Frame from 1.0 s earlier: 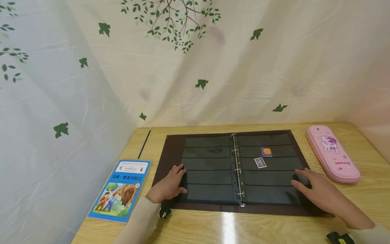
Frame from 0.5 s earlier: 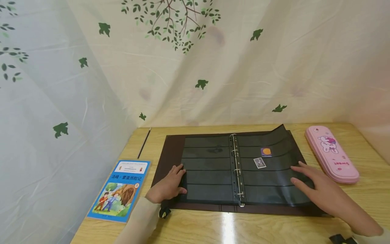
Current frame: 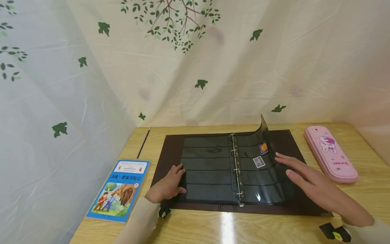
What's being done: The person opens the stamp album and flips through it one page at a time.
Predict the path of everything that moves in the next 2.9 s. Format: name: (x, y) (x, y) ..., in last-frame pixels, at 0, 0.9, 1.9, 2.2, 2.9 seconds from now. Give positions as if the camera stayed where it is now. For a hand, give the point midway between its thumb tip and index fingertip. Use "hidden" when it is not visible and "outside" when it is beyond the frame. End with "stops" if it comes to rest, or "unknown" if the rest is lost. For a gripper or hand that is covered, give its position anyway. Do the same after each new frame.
black stamp album page with two stamps: (263, 165) (250, 155) (215, 165) stops
right hand: (281, 165) (269, 150) (232, 187) (238, 179) (233, 176)

